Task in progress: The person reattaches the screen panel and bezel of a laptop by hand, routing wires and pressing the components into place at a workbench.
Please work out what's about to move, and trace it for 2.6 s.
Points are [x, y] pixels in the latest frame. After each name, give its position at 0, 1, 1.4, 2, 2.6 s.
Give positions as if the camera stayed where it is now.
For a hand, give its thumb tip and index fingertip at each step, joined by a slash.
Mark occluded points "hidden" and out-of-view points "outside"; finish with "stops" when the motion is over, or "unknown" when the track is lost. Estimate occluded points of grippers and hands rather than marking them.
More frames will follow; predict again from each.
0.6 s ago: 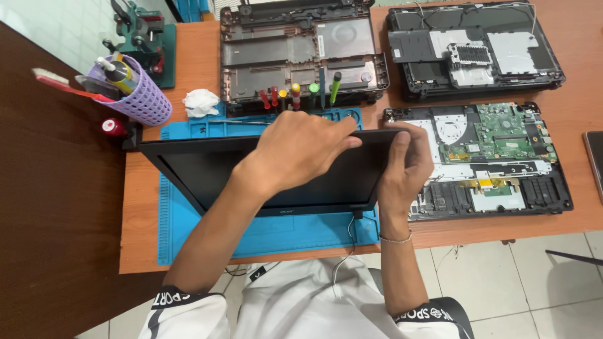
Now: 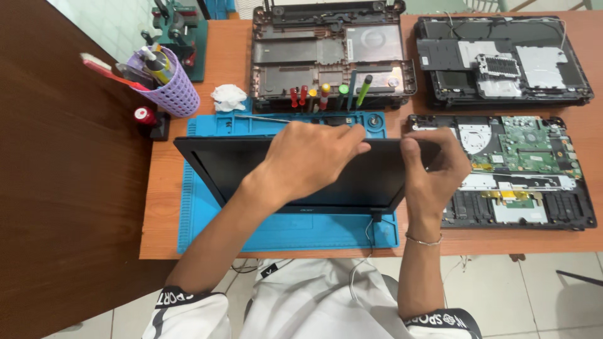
left hand: [366, 151]/[345, 145] [303, 151]/[285, 150] [269, 146]/[253, 146] [264, 152]/[251, 145] [259, 146]/[249, 143]
right hand: [405, 137]/[410, 138] [358, 140]/[369, 142] [356, 134]/[369, 136] [335, 148]/[351, 136] [319, 146]/[331, 135]

